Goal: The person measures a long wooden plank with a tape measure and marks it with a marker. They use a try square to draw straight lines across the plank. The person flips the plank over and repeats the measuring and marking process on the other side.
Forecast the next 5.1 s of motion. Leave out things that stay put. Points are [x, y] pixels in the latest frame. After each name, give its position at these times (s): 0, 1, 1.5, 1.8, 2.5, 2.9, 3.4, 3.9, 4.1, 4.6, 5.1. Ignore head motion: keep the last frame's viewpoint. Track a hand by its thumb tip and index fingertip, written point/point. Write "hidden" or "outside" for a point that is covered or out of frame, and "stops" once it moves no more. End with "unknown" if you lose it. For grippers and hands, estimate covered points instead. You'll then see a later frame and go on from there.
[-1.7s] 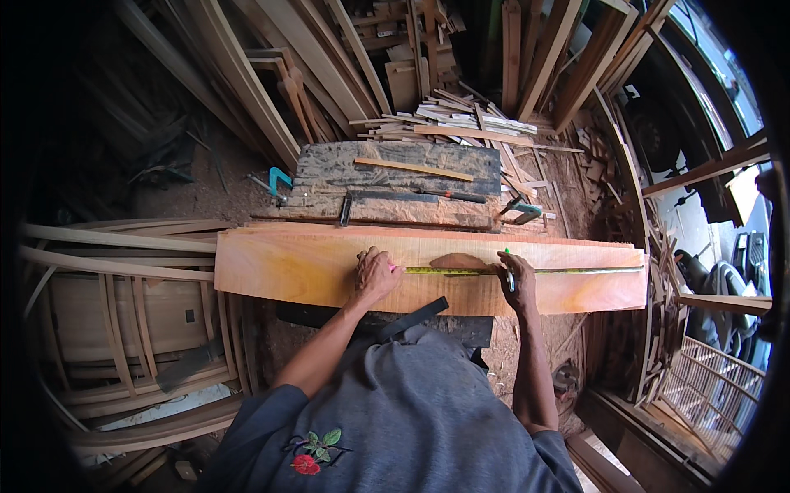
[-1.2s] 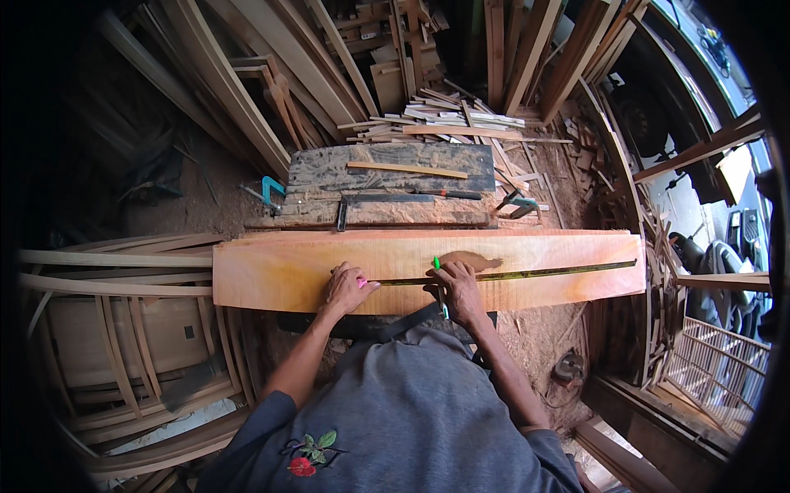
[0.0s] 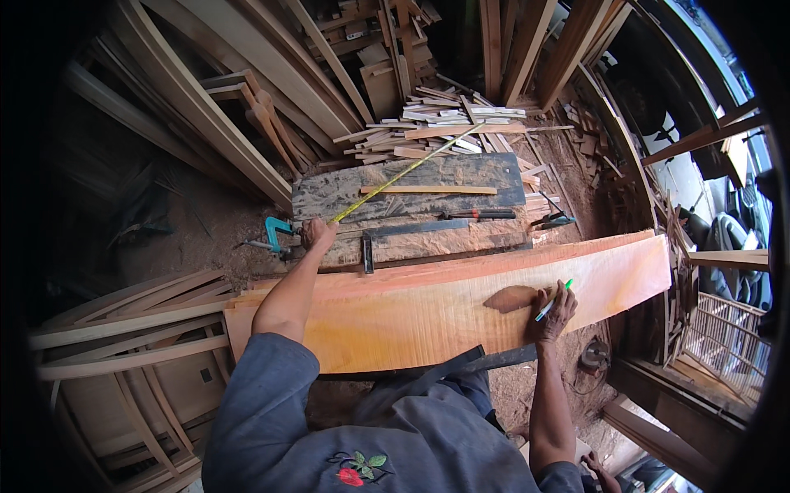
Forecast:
white marker with green cap: [553, 301] [549, 297] [549, 335] [458, 387] [507, 384] [534, 311] [517, 292] [514, 323] [514, 344] [512, 351] [523, 275]
metal try square with black handle: [397, 230] [375, 209] [491, 295] [494, 301] stops
left hand: [337, 225]/[321, 226] [363, 243]/[363, 244] [464, 262]/[464, 246] [470, 266]/[467, 251] [470, 266]/[466, 253] [472, 269]/[467, 256] [473, 271]/[469, 257] [470, 269]/[466, 253] stops
right hand: [542, 292]/[561, 281] [541, 288]/[559, 278] [540, 324]/[550, 313] [446, 389]/[446, 368] [489, 377]/[488, 357] [526, 303]/[520, 300] [507, 291]/[507, 285] [507, 320]/[508, 318] [508, 339]/[508, 336] [506, 354]/[508, 347] [513, 271]/[513, 265]

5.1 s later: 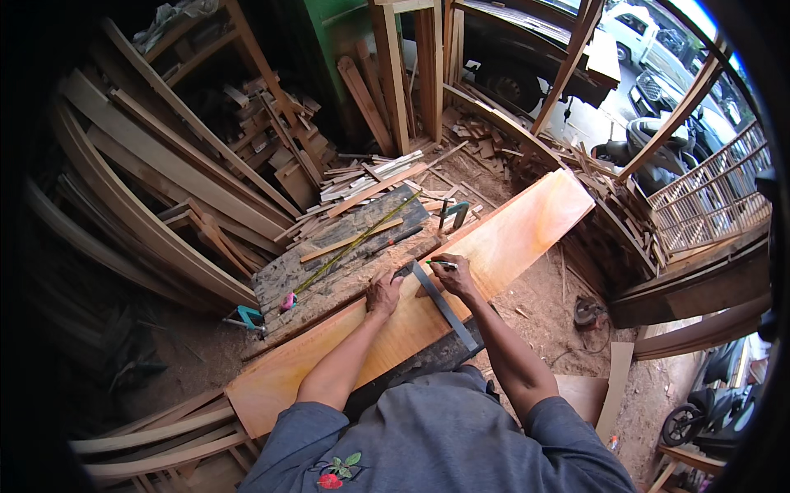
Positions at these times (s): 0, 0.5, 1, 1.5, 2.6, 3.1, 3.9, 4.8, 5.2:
white marker with green cap: [443, 264] [472, 317] [481, 328] [488, 324] [441, 269] [444, 278] [480, 319] [504, 317] [489, 305]
metal try square with black handle: [436, 297] [435, 295] [402, 312] [432, 296] [438, 299] [437, 299] [434, 290] [346, 274] [335, 253]
left hand: [401, 277]/[393, 269] [402, 278]/[394, 272] [361, 302]/[355, 298] [395, 277]/[390, 271] [401, 279]/[395, 273] [401, 279]/[394, 271] [403, 278]/[397, 273] [326, 296]/[324, 299] [330, 337]/[309, 331]
right hand: [431, 264]/[432, 261] [467, 324]/[465, 321] [466, 327]/[469, 318] [473, 319]/[476, 305] [431, 269]/[431, 265] [434, 280]/[436, 278] [470, 325]/[472, 323] [494, 319]/[495, 316] [477, 313]/[478, 323]

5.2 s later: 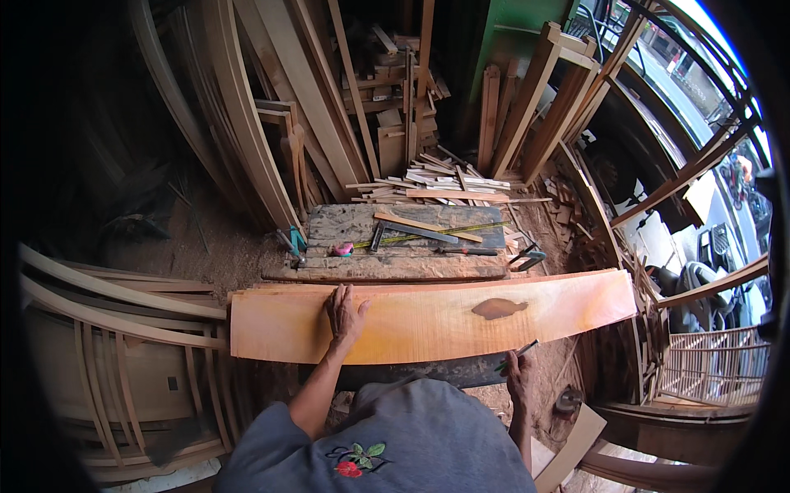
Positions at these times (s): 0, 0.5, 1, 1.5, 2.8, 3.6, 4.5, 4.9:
long wooden plank with dark knot: [438, 320] [438, 320] [438, 320] [420, 329] [435, 365] [438, 364] [414, 336] [429, 323]
white marker with green cap: [523, 350] [488, 322] [458, 268] [460, 285] [443, 316] [548, 295] [571, 351] [546, 352]
right hand: [510, 352]/[505, 361] [476, 333]/[476, 331] [455, 285]/[456, 291] [464, 296]/[467, 293] [436, 317]/[438, 314] [539, 296]/[544, 295] [566, 335]/[573, 340] [543, 339]/[543, 341]

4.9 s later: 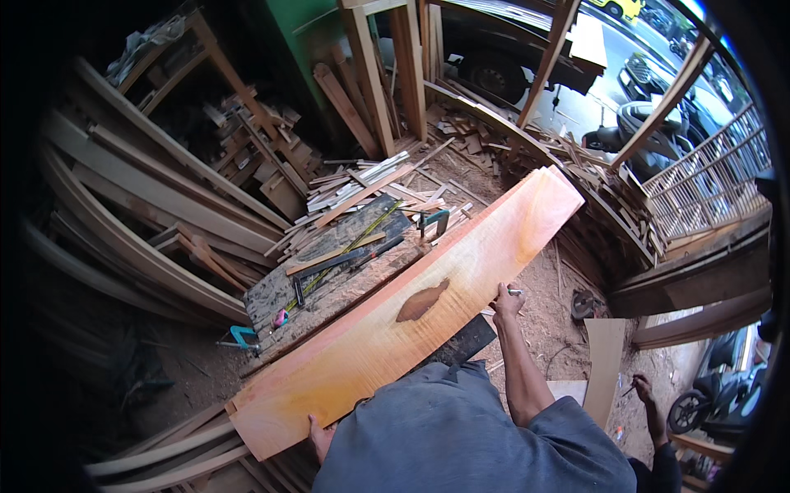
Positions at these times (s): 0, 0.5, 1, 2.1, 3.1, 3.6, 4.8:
long wooden plank with dark knot: [405, 323] [402, 319] [404, 303] [415, 295] [377, 325] [384, 315] [350, 350]
white marker with green cap: [512, 292] [510, 295] [531, 285] [444, 301] [385, 330] [383, 329] [338, 372]
long reddish wooden plank: [389, 296] [389, 296] [389, 296] [389, 296] [389, 296] [389, 296] [334, 329]
left hand: [309, 414]/[317, 410] [308, 407]/[317, 410] [320, 386]/[311, 389] [321, 384]/[286, 377] [230, 411]/[231, 414] [236, 409]/[255, 410] [256, 392]/[280, 393]
right hand: [501, 283]/[504, 284] [496, 287]/[500, 292] [524, 277]/[524, 276] [430, 305]/[431, 305] [368, 340]/[381, 320] [368, 338]/[380, 318] [322, 373]/[338, 360]

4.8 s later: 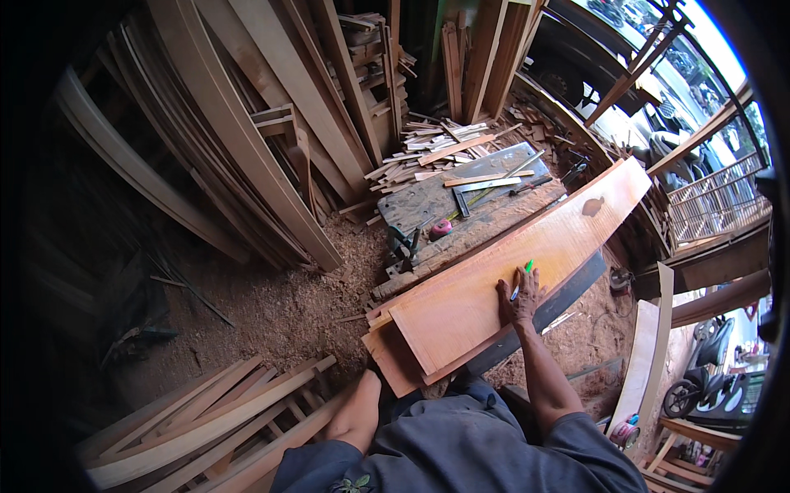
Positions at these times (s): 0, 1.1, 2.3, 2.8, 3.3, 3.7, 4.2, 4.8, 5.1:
long wooden plank with dark knot: [525, 261] [532, 277] [531, 276] [530, 278] [504, 285] [505, 280] [505, 273] [504, 267] [506, 265]
white marker with green cap: [521, 280] [534, 291] hidden hidden hidden hidden hidden hidden hidden
long reddish wooden plank: [491, 246] [504, 267] [486, 262] [499, 266] [481, 268] [480, 266] [509, 321] [498, 308] [500, 304]
left hand: [366, 328]/[390, 330] [372, 341]/[399, 344] [415, 306]/[401, 317] [427, 311]/[410, 322] [386, 325]/[373, 333] [380, 325]/[370, 332] [319, 333]/[316, 336] [333, 360]/[332, 366] [335, 351]/[332, 358]
right hand: [500, 284]/[520, 269] [516, 291]/[530, 280] [478, 362]/[454, 359] unknown

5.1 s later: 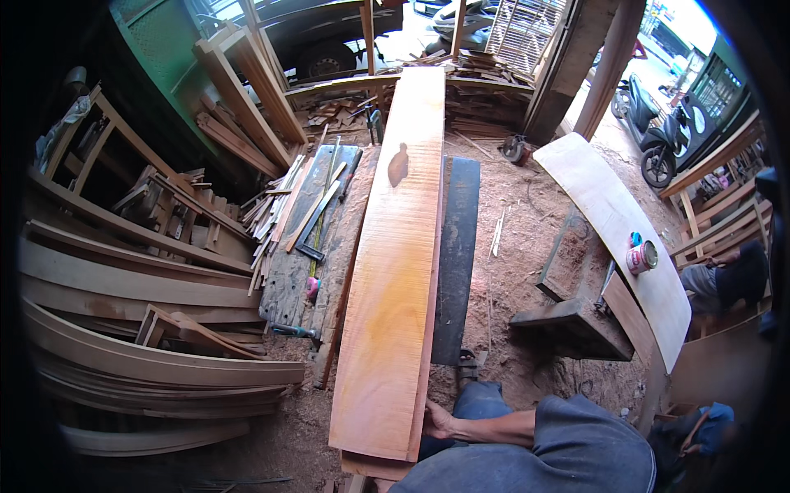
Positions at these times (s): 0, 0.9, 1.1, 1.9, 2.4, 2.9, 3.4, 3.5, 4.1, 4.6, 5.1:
long wooden plank with dark knot: [391, 256] [386, 234] [383, 229] [386, 218] [388, 207] [389, 201] [395, 192] [395, 191] [397, 175] [396, 170] [398, 168]
white marker with green cap: hidden [511, 374] [511, 386] hidden hidden [530, 255] [515, 217] [515, 216] [487, 183] [457, 104] [444, 83]
long reddish wooden plank: [433, 277] [402, 245] [402, 245] [402, 245] [402, 245] [402, 245] [402, 245] [402, 245] [402, 245] hidden hidden
left hand: [350, 439]/[356, 444] [300, 383]/[277, 386] [328, 348]/[305, 361] [333, 351]/[326, 368] [335, 359]/[329, 376] [332, 372]/[330, 384] [338, 361]/[328, 376] [336, 361]/[324, 376] [374, 243]/[343, 251] [376, 255]/[345, 262] [375, 262]/[345, 270]
right hand: [420, 394]/[400, 406] [503, 372]/[506, 378] [506, 384]/[510, 385] [519, 378]/[519, 375] [528, 330]/[527, 334] [521, 253]/[522, 260] [506, 227]/[505, 219] [505, 225]/[505, 219] [483, 184]/[484, 187] [446, 104]/[451, 103] [434, 88]/[440, 80]

